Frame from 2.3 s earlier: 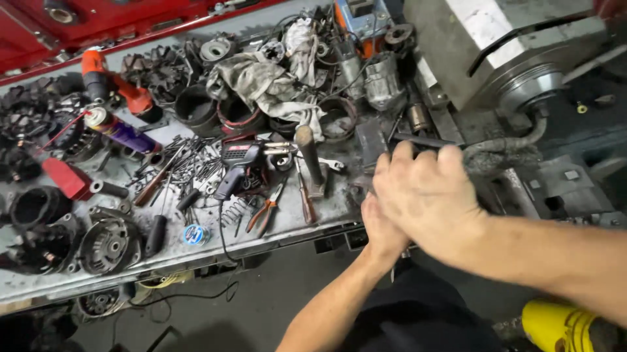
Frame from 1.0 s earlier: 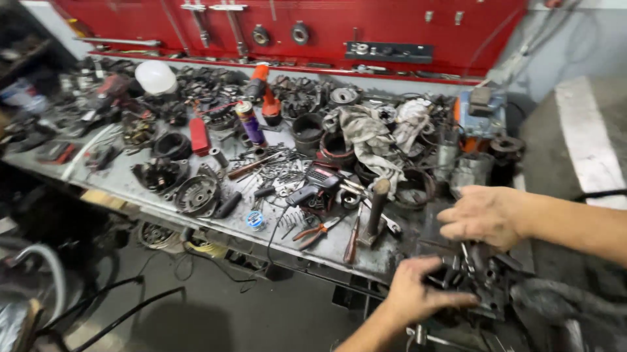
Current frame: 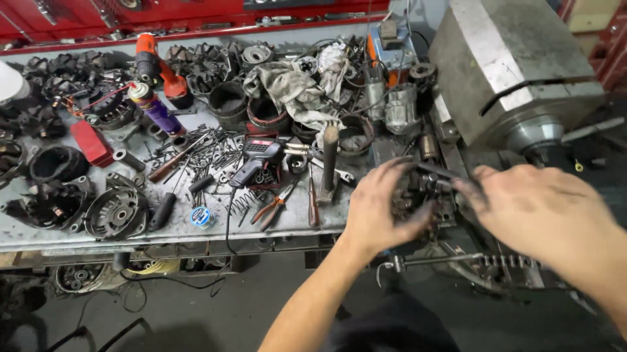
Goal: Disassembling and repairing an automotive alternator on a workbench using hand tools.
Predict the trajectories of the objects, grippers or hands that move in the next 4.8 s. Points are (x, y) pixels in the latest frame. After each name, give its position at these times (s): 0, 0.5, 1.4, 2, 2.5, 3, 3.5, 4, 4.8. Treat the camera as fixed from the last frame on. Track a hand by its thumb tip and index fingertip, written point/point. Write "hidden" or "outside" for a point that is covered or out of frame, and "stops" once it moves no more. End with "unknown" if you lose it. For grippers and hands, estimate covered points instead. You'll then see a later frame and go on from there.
small metal bearing puller: (423, 183) (390, 202) (398, 193) (408, 181) (409, 183) (411, 186) (413, 189) (410, 184) hidden
left hand: (427, 208)/(415, 164) (468, 232)/(457, 220) (442, 268)/(429, 245) (478, 230)/(442, 220) (423, 198)/(427, 169) (414, 191)/(408, 180) (420, 215)/(391, 194) (425, 199)/(432, 185) (465, 187)/(465, 169)
right hand: (473, 183)/(498, 186) (478, 195)/(458, 173) (412, 215)/(407, 201) (396, 211)/(393, 194) (390, 208)/(387, 197) (393, 206)/(390, 200) (440, 227)/(424, 184) (465, 204)/(459, 186) (385, 248)/(395, 215)

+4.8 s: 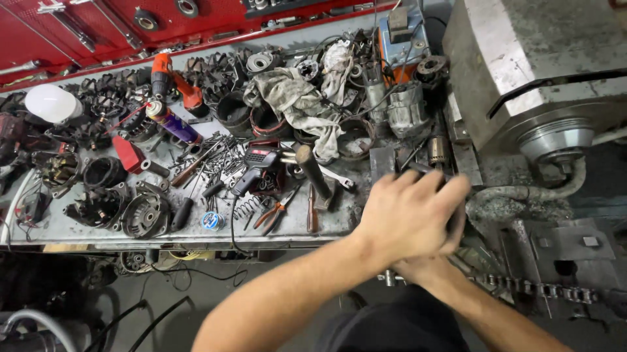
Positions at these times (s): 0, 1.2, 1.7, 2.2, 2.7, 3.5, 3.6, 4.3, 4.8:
left hand: (450, 209)/(450, 190) (390, 159)/(385, 164) (350, 224)/(350, 209) (429, 269)/(436, 250) (413, 184)/(406, 187) (383, 253)/(362, 254) (424, 261)/(407, 252) (410, 183)/(393, 183) (376, 215)/(360, 215)
right hand: (387, 256)/(399, 223) (382, 233)/(398, 221) (377, 232)/(397, 218) (396, 240)/(395, 229) (381, 241)/(390, 227) (381, 237)/(391, 219) (385, 229)/(389, 220) (382, 228)/(393, 212) (398, 236)/(395, 213)

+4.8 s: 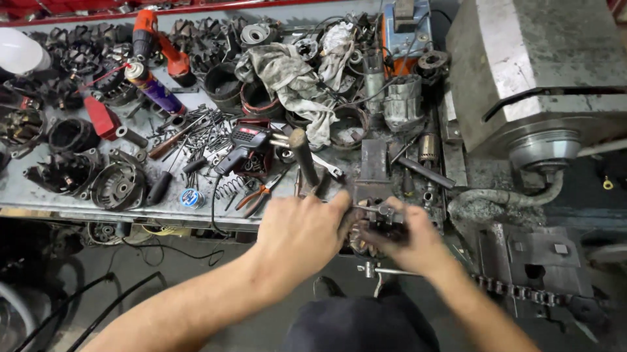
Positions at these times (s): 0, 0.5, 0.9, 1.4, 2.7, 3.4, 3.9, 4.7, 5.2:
small metal bearing puller: (384, 215) (372, 220) (364, 225) (364, 231) (367, 217) (365, 218) (374, 223) (374, 229) (371, 220)
T-handle socket wrench: (403, 152) (405, 149) (409, 155) (453, 257) (419, 246) (437, 237) (434, 235) (448, 248) (470, 236)
left hand: (348, 217)/(332, 214) (353, 252)/(337, 259) (339, 255)/(383, 208) (387, 262)/(386, 224) (377, 195)/(391, 206) (377, 230)/(381, 215) (389, 260)/(384, 208) (357, 243)/(373, 218) (347, 230)/(362, 216)
right hand: (372, 237)/(371, 212) (387, 171)/(394, 166) (400, 162)/(410, 162) (484, 256)/(485, 262) (438, 268)/(461, 279) (506, 239)/(475, 221) (478, 250)/(458, 223) (485, 269)/(465, 241) (498, 273)/(484, 255)

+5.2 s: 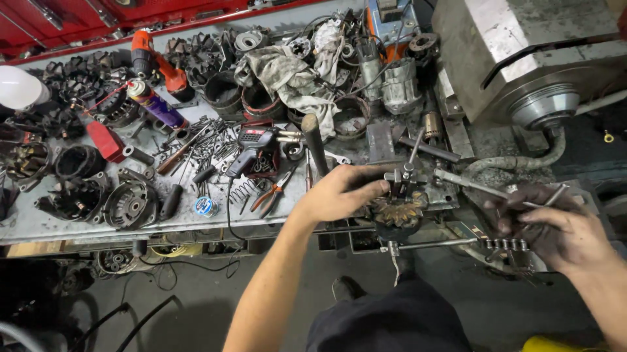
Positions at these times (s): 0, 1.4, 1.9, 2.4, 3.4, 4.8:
small metal bearing puller: (402, 179) (392, 194) (392, 186) (395, 190) (408, 174) (410, 172)
T-handle socket wrench: (495, 193) (445, 191) (454, 182) (468, 183) (480, 185) (481, 191)
left hand: (380, 191)/(392, 178) (360, 192)/(387, 177) (364, 187)/(380, 175) (361, 190)/(377, 182) (374, 185)/(386, 174) (417, 185)/(411, 161)
right hand: (530, 219)/(513, 205) (498, 205)/(463, 184) (506, 187)/(495, 169) (506, 197)/(523, 147) (508, 199)/(529, 161) (514, 205)/(513, 204)

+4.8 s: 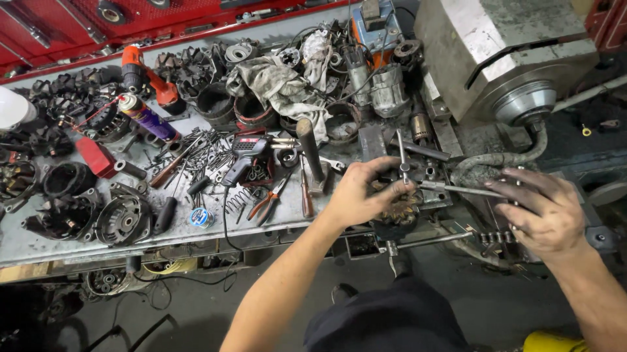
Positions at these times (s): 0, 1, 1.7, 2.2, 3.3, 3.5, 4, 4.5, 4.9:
small metal bearing puller: (400, 176) (399, 165) (369, 155) (288, 274) (282, 192) (295, 180) stops
T-handle socket wrench: (468, 191) (454, 200) (463, 175) (402, 158) (411, 150) stops
brown-handled flat screwdriver: (306, 193) (306, 193) (306, 193) (306, 193) (306, 193) (213, 195) (165, 219) (270, 201) (339, 205)
small dark metal hammer: (422, 151) (422, 151) (422, 151) (422, 151) (422, 151) (422, 151) (422, 151) (422, 151) (409, 131)
left hand: (407, 188)/(400, 165) (412, 168)/(408, 174) (387, 160)/(389, 156) (296, 278)/(295, 267) (304, 218)/(295, 213) (302, 219)/(293, 215) (298, 226)/(303, 226) (322, 288)/(309, 245) (344, 295)/(347, 273)
right hand: (501, 203)/(499, 201) (499, 196)/(478, 184) (478, 193)/(471, 194) (417, 167)/(417, 161) (502, 262)/(497, 247) (457, 277)/(453, 257) (357, 322)/(349, 297) (428, 173)/(427, 161) (406, 139)/(406, 137)

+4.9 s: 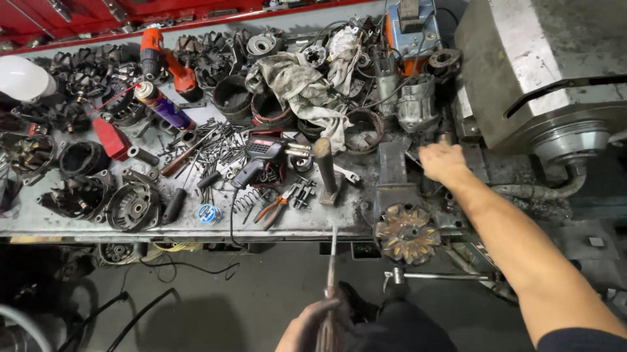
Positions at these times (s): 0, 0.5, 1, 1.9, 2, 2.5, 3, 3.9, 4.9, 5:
brown-handled flat screwdriver: (330, 284) (354, 291) (383, 301) (442, 283) (438, 284) (436, 271) (436, 270) (432, 270) (437, 237) (433, 232)
small dark metal hammer: (435, 153) (440, 131) (568, 255) outside outside (413, 350) (378, 332) (369, 333) (374, 320) (371, 320)
left hand: (333, 330)/(340, 307) (382, 332)/(377, 326) outside (426, 351)/(437, 309) (423, 337)/(434, 307) (420, 303)/(429, 294) (412, 291)/(421, 288) (416, 298)/(421, 289) (426, 263)/(432, 254) (423, 262)/(430, 253)
right hand: (429, 160)/(430, 158) (434, 147)/(437, 144) (537, 243)/(547, 237) outside outside outside (390, 335)/(371, 334) (383, 334)/(372, 332) (385, 325)/(381, 322) (393, 326)/(384, 321)

